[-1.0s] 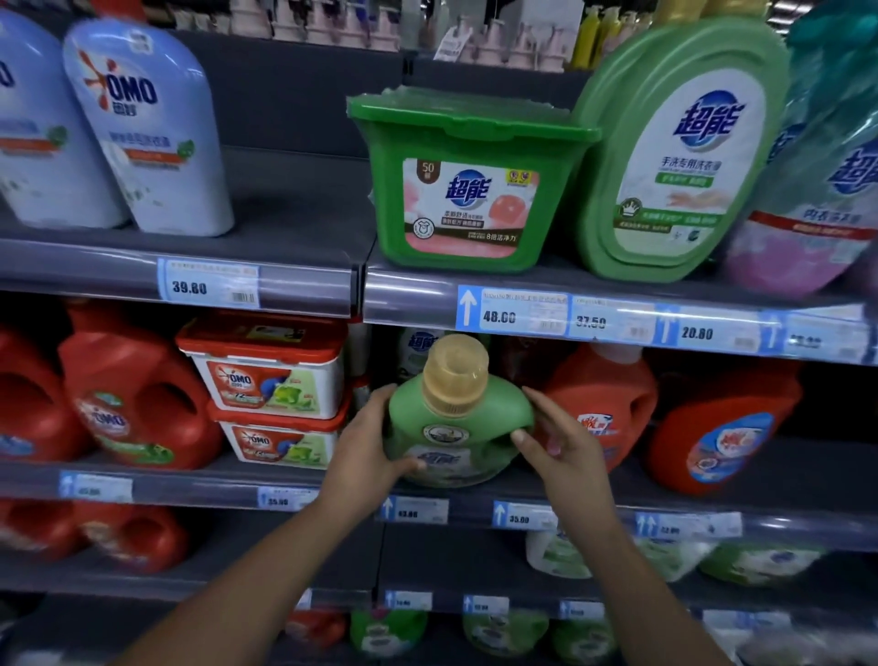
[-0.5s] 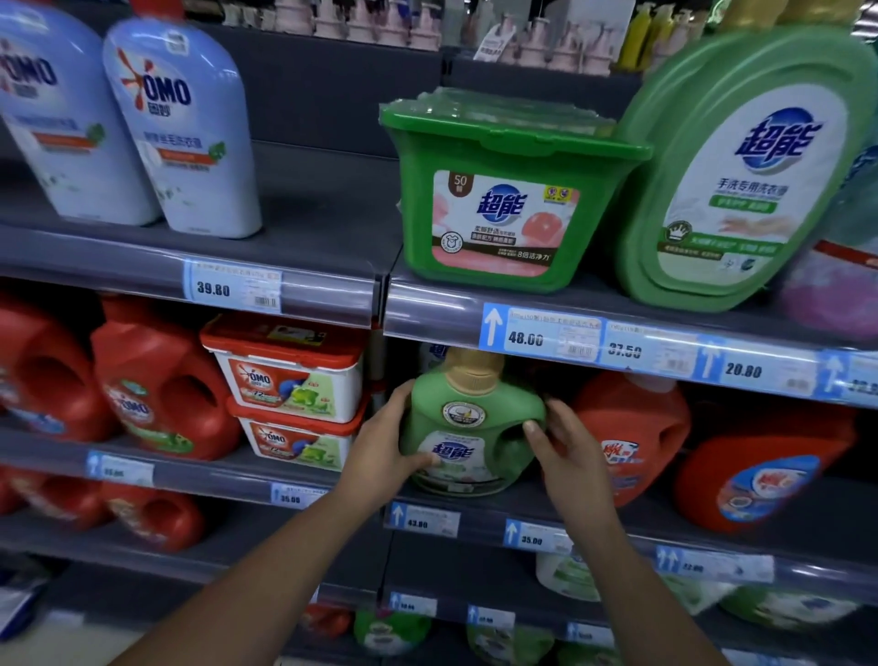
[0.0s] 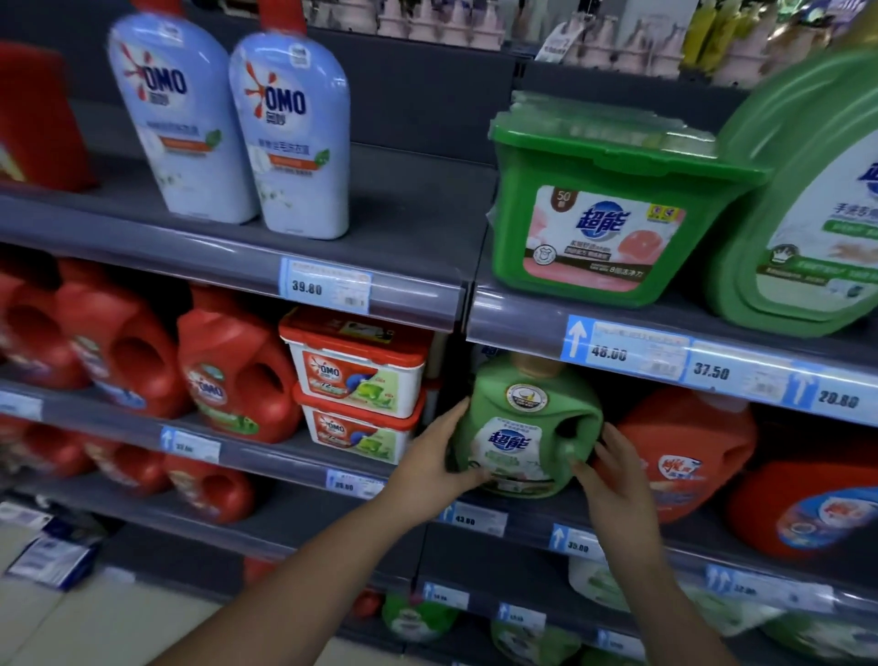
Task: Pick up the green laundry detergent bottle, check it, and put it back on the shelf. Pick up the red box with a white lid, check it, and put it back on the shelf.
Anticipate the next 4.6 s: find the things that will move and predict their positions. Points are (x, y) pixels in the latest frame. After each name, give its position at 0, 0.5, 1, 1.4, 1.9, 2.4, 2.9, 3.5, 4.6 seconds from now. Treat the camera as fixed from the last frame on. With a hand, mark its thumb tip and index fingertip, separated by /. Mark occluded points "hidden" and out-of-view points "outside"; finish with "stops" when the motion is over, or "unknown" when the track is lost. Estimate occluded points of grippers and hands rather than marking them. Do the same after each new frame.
red and white OMO pod box: (358, 365) (358, 365) (352, 375) (331, 490) (328, 593) (328, 563) (252, 496) (346, 451) (379, 371)
left hand: (492, 472)/(482, 397) (313, 389)/(282, 333) (272, 366)/(273, 345) (223, 488)/(221, 472) outside/(216, 524) (153, 635)/(167, 459) (165, 467)/(207, 411) (206, 476)/(187, 401) (263, 399)/(262, 343)
right hand: (572, 461)/(589, 418) (402, 378)/(415, 356) (407, 383)/(382, 364) (370, 561)/(389, 498) outside/(428, 603) (386, 597)/(429, 534) (105, 586)/(211, 456) (357, 511)/(383, 457) (387, 415)/(390, 390)

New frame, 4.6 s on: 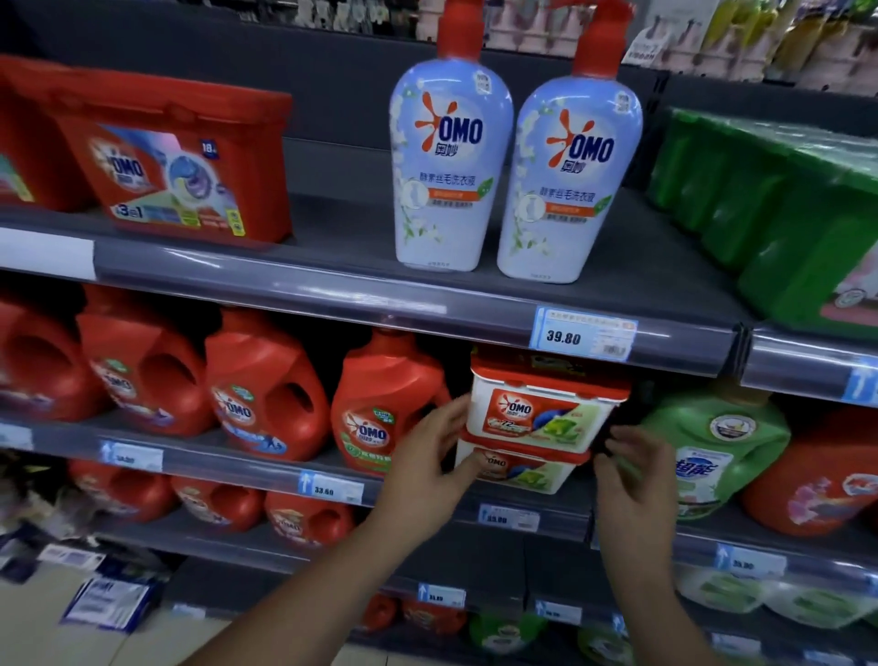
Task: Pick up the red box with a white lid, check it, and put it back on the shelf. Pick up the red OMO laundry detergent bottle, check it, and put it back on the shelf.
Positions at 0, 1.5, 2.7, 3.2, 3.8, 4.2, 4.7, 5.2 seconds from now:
red OMO detergent bottle with green label: (388, 405) (379, 444) outside (351, 602) (343, 563) (344, 504) (381, 424) (391, 417)
left hand: (484, 452)/(485, 393) (370, 496)/(333, 406) outside outside/(294, 580) outside/(276, 507) (317, 591)/(292, 466) (359, 479)/(340, 390) (372, 454)/(351, 374)
right hand: (596, 456)/(608, 432) (438, 474)/(429, 426) (601, 601)/(540, 582) (446, 584)/(448, 516) (403, 632)/(420, 518) (347, 580)/(424, 448) (387, 453)/(429, 389) (394, 438)/(440, 386)

